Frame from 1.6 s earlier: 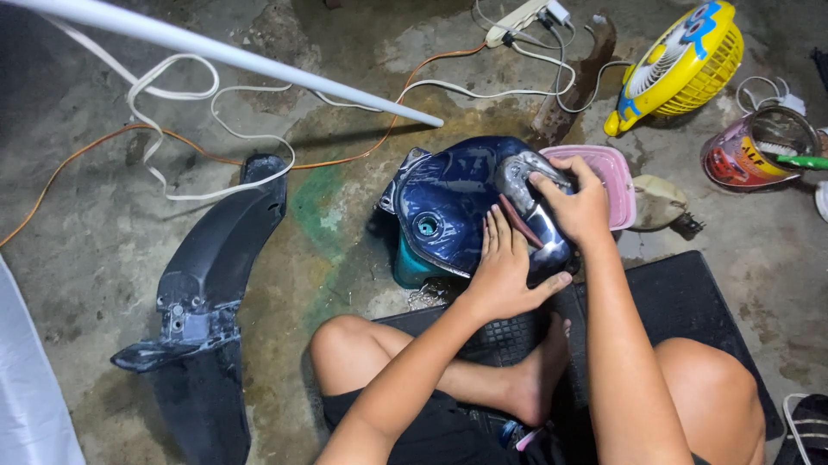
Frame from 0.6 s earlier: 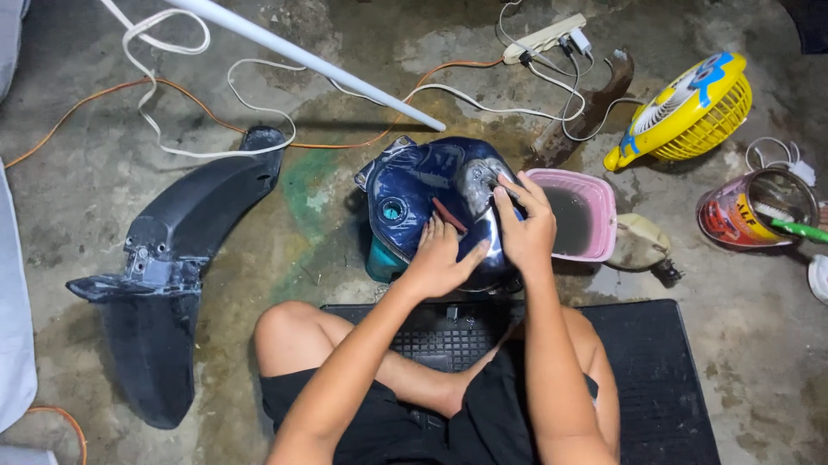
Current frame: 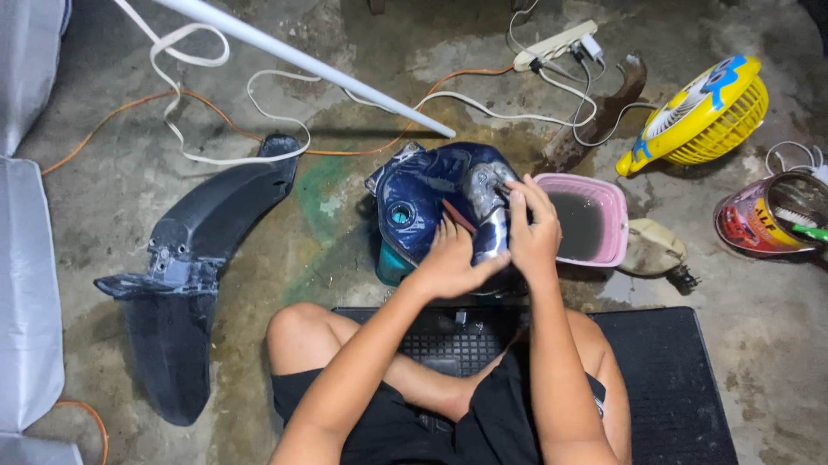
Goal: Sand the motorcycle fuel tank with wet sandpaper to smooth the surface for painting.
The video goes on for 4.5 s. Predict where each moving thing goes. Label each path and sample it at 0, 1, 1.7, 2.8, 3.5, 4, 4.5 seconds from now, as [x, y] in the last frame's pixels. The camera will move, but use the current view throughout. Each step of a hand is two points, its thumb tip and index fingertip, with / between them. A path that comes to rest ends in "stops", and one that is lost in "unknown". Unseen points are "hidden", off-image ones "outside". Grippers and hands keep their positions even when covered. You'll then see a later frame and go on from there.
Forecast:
reddish-brown sandpaper: [457, 217] [484, 227] [473, 229] [462, 230] [465, 232] [457, 228] [446, 224]
left hand: [515, 263]/[460, 215] [531, 299]/[483, 224] [516, 298]/[476, 225] [502, 275]/[464, 232] [503, 280]/[468, 232] [498, 270]/[459, 234] [482, 252]/[443, 232]
right hand: [519, 193]/[508, 181] [514, 195]/[503, 180] [504, 181]/[501, 188] stops

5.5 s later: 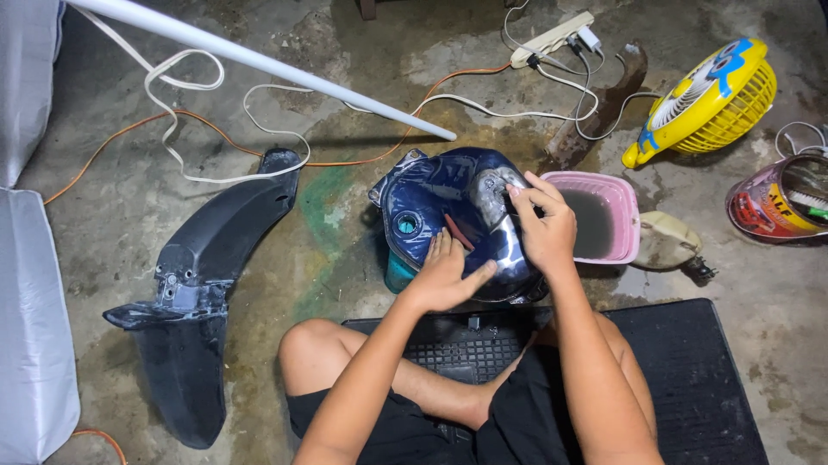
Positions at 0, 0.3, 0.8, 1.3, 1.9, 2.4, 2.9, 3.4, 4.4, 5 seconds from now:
reddish-brown sandpaper: [455, 232] [465, 237] [457, 234] [473, 243] [454, 231] [471, 239] [458, 233] [466, 233] [455, 230] [456, 231]
left hand: [500, 270]/[457, 241] [508, 284]/[466, 242] [500, 272]/[458, 239] [519, 297]/[473, 247] [495, 267]/[454, 238] [518, 288]/[474, 238] [499, 266]/[456, 239] [512, 269]/[469, 234] [496, 262]/[457, 237] [495, 272]/[456, 237]

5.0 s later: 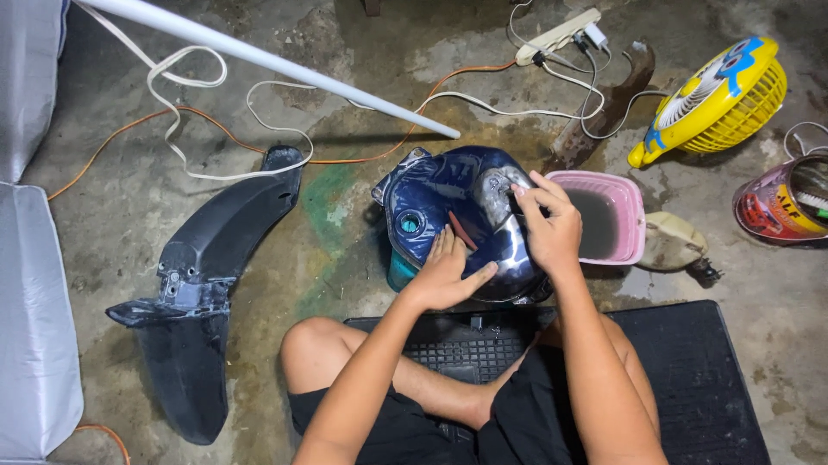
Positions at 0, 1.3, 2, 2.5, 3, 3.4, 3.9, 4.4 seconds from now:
reddish-brown sandpaper: [459, 231] [471, 234] [462, 231] [461, 231] [464, 243] [456, 241] [477, 252] [467, 250]
left hand: [498, 274]/[459, 237] [519, 276]/[477, 230] [502, 266]/[464, 232] [502, 277]/[463, 236] [497, 287]/[465, 248] [499, 253]/[449, 230] [525, 279]/[474, 240] [506, 275]/[464, 240]

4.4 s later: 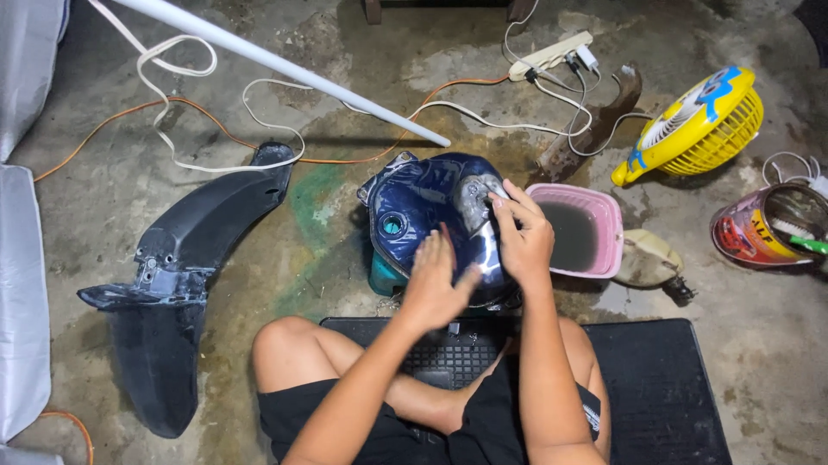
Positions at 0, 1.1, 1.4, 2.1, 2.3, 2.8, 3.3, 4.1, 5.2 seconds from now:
reddish-brown sandpaper: [446, 245] [442, 247] [443, 251] [438, 263] [461, 274] [452, 275] [436, 279] [506, 291] [449, 273]
left hand: [483, 271]/[445, 236] [476, 279]/[442, 236] [476, 293]/[444, 237] [462, 311]/[443, 246] [497, 331]/[462, 253] [489, 331]/[455, 255] [474, 322]/[435, 261] [552, 363]/[500, 272] [485, 329]/[444, 254]

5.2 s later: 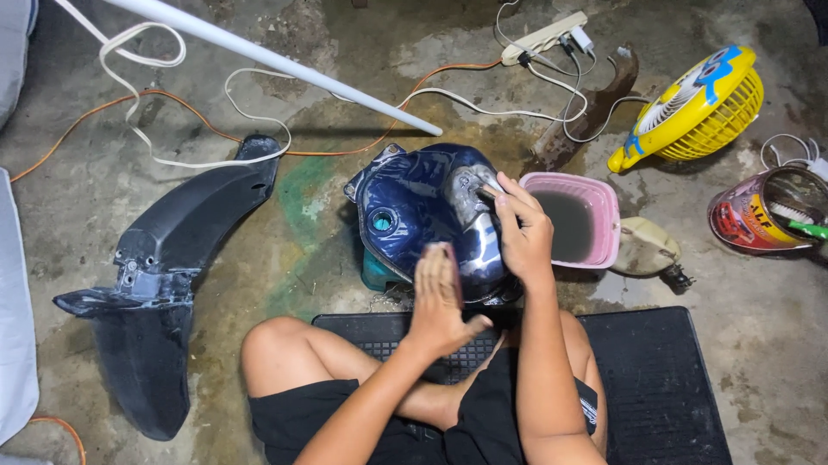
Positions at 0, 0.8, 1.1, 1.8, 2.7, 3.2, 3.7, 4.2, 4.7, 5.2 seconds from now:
reddish-brown sandpaper: [453, 271] [456, 262] [474, 265] [437, 258] [455, 266] [456, 262] [444, 259] [452, 261] [442, 252] [431, 252]
left hand: [493, 329]/[448, 252] [494, 311]/[454, 240] [527, 321]/[467, 244] [472, 289]/[435, 241] [497, 317]/[452, 245] [501, 315]/[454, 240] [488, 306]/[440, 240] [505, 316]/[449, 240] [483, 294]/[437, 235] [462, 285]/[426, 238]

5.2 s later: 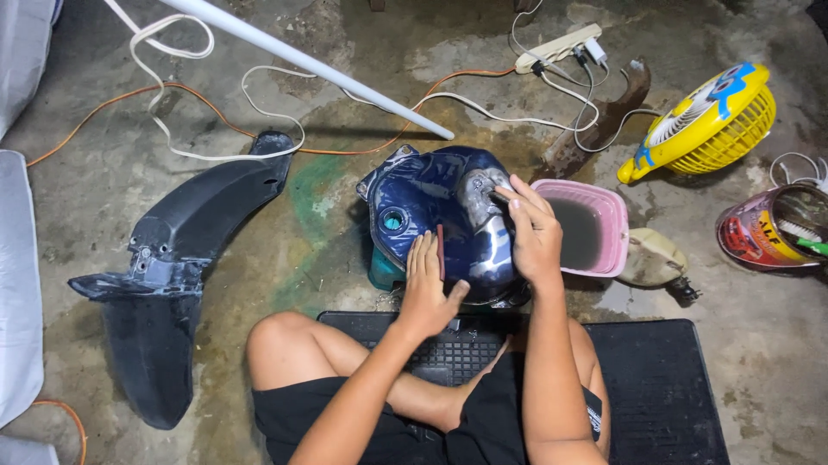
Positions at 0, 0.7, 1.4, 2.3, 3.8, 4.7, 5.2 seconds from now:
reddish-brown sandpaper: [440, 252] [482, 262] [450, 253] [444, 251] [473, 255] [473, 259] [466, 260]
left hand: [470, 286]/[436, 238] [526, 318]/[477, 243] [488, 284]/[447, 243] [478, 277]/[440, 242] [525, 308]/[473, 244] [527, 317]/[471, 244] [508, 317]/[464, 243]

